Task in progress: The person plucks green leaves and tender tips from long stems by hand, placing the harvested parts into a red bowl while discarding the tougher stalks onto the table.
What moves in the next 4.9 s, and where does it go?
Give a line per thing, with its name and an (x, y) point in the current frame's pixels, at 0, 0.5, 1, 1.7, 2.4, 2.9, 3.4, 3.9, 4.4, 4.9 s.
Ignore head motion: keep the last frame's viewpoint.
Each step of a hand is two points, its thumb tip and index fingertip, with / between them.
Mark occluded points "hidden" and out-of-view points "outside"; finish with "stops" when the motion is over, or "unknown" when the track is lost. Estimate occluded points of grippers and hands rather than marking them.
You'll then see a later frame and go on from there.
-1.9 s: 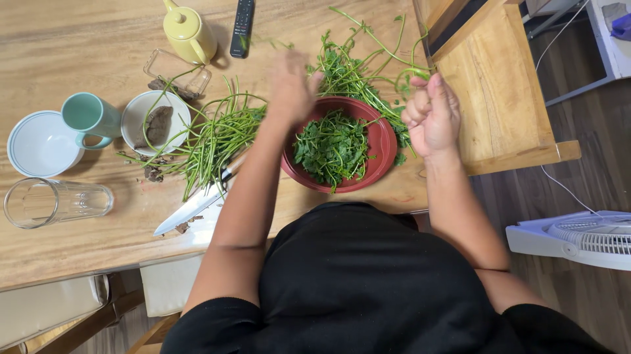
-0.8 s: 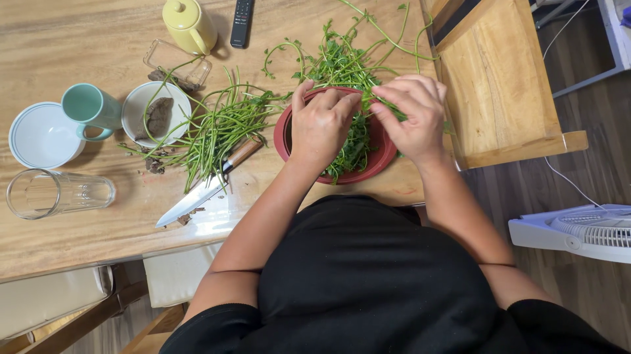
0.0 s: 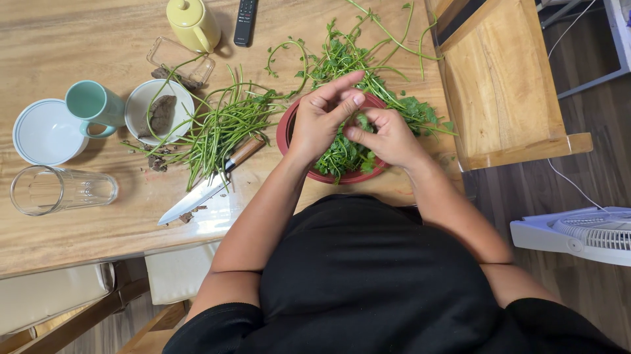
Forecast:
red bowl: (337, 137) (337, 137) (337, 137) (337, 137) (337, 137) (337, 137) (337, 137) (337, 137) (337, 137) (349, 131)
leafy green stem: (357, 114) (366, 105) (380, 97) (346, 102) (337, 83) (344, 111) (295, 90) (328, 84) (250, 76) hidden
left hand: (356, 98)/(359, 79) (360, 125)/(363, 118) (335, 113)/(342, 99) (340, 112)/(341, 106) (316, 97)/(319, 93) (321, 110)/(323, 106) (289, 94)/(289, 89) (324, 101)/(325, 96) (249, 89)/(251, 82) (297, 124)/(293, 100)
right hand: (347, 136)/(344, 130) (383, 94)/(377, 95) (422, 83)/(447, 57) (353, 127)/(355, 105) (365, 124)/(358, 98) (367, 118)/(364, 116) (386, 127)/(389, 127) (327, 137)/(334, 110) (347, 137)/(338, 126) (407, 119)/(408, 113)

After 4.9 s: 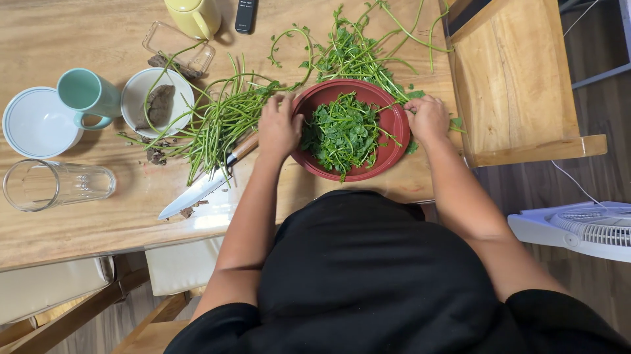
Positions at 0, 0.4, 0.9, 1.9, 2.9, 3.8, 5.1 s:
red bowl: (348, 130) (339, 140) (332, 139) stops
leafy green stem: hidden (404, 69) (389, 55) (353, 49) (317, 52) (359, 102) (282, 109)
left hand: (295, 120)/(290, 95) (280, 142)/(291, 109) (343, 86)/(356, 86) (320, 48)/(336, 66) (293, 74)/(301, 80) (353, 111)/(351, 103) (246, 65)/(250, 66)
right hand: (407, 113)/(408, 107) (420, 91)/(425, 92) (437, 64)/(428, 65) (349, 85)/(369, 43) (386, 55)/(388, 34) (369, 100)/(371, 97) (348, 121)/(349, 119)

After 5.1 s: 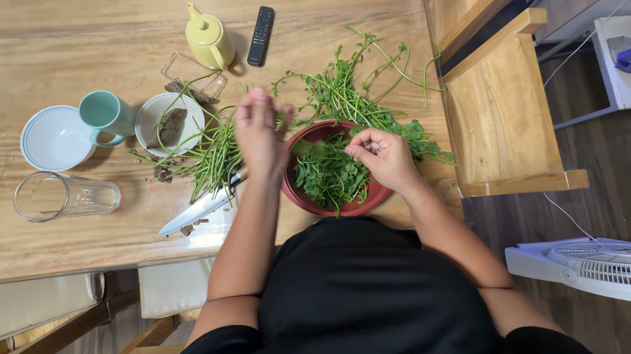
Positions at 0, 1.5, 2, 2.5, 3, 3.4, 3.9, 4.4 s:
leafy green stem: (291, 133) (251, 93) (279, 111) (279, 118) (282, 112) (223, 103) (280, 120) (288, 124)
short green stalk piece: hidden hidden (377, 179) (360, 138) hidden hidden hidden hidden
left hand: (260, 92)/(264, 93) (244, 85)/(241, 64) (271, 98)/(269, 75) (267, 101)/(263, 80) (272, 96)/(267, 72) (207, 88)/(194, 71) (262, 94)/(252, 75) (267, 93)/(255, 73)
right hand: (351, 147)/(353, 145) (325, 143)/(326, 138) (363, 172)/(364, 161) (370, 155)/(376, 145) (300, 153)/(296, 124) (328, 149)/(325, 142) (305, 158)/(306, 144) (312, 156)/(317, 151)

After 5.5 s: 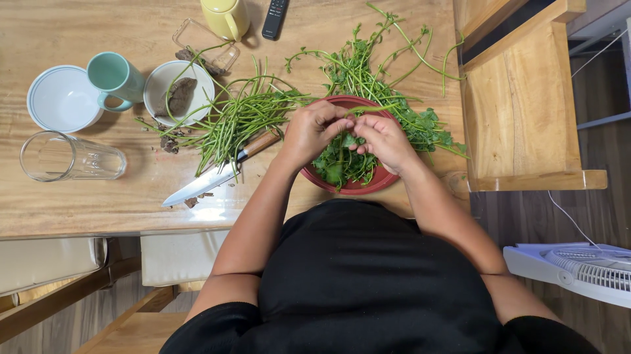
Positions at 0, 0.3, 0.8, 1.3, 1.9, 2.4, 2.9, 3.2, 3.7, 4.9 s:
leafy green stem: (360, 111) (357, 104) (310, 109) (313, 104) (230, 58) hidden hidden hidden hidden hidden
leafy green stem: hidden hidden hidden hidden hidden (378, 92) (371, 62) (325, 63) hidden hidden
left hand: (351, 125)/(350, 118) (347, 118)/(347, 110) (297, 81)/(296, 73) (318, 91)/(317, 82) (231, 68)/(229, 56) (275, 114)/(268, 88) (329, 89)/(330, 79) (334, 76)/(349, 80) (265, 103)/(246, 80) (294, 82)/(291, 81)
right hand: (357, 129)/(350, 129) (343, 137)/(344, 130) (362, 134)/(363, 133) (349, 125)/(336, 129) (341, 162)/(336, 146) (383, 103)/(385, 100) (383, 89)/(386, 82) (342, 148)/(344, 134) (399, 120)/(404, 113) (382, 115)/(380, 109)

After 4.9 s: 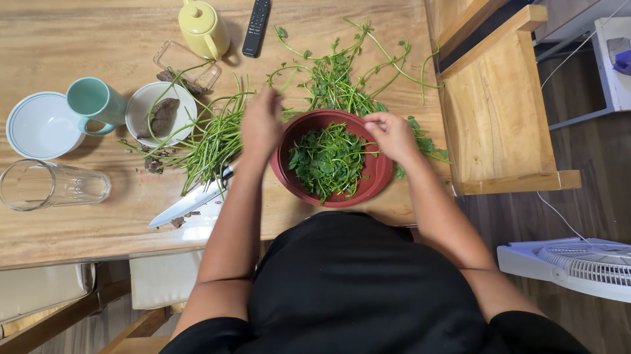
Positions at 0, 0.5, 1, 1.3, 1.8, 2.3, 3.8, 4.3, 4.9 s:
leafy green stem: hidden (349, 89) (363, 35) (319, 50) (347, 126) (381, 134) (339, 157) (311, 144) (303, 143)
left hand: (280, 98)/(277, 97) (287, 109)/(276, 82) (323, 86)/(320, 70) (316, 72)/(327, 69) (339, 135)/(337, 132) (336, 145)/(334, 139) (323, 121)/(327, 132) (283, 99)/(290, 106) (275, 95)/(282, 103)
right hand: (367, 125)/(366, 120) (345, 102)/(349, 93) (350, 87)/(363, 60) (324, 160)/(319, 141) (360, 123)/(359, 115) (379, 113)/(378, 104) (341, 143)/(338, 140) (331, 137)/(325, 128) (346, 138)/(341, 128)

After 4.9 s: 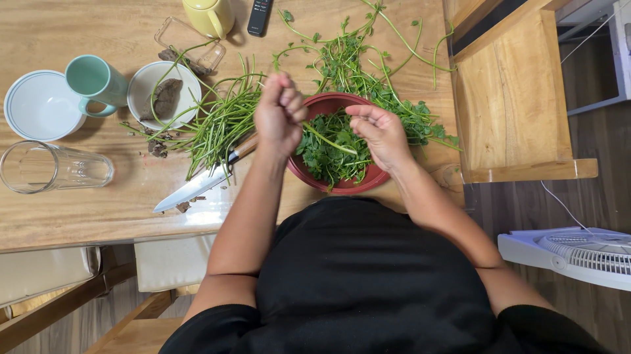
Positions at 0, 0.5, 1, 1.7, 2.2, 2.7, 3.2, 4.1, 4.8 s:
leafy green stem: (308, 128) (301, 124) (219, 76) hidden hidden hidden hidden hidden hidden
leafy green stem: hidden hidden hidden hidden hidden (408, 119) (420, 97) (402, 51) (332, 102)
left hand: (280, 77)/(286, 86) (268, 73)/(275, 82) (206, 55)/(219, 66) (275, 97)/(277, 71) (308, 99)/(313, 87) (288, 134)/(297, 104) (283, 143)/(289, 114) (356, 76)/(363, 83) (318, 85)/(323, 66)
right hand: (352, 124)/(347, 112) (334, 140)/(328, 133) (351, 142)/(348, 133) (399, 112)/(405, 105) (388, 113)/(392, 110) (410, 146)/(406, 137) (438, 107)/(437, 104) (444, 90)/(443, 79) (357, 120)/(356, 113)

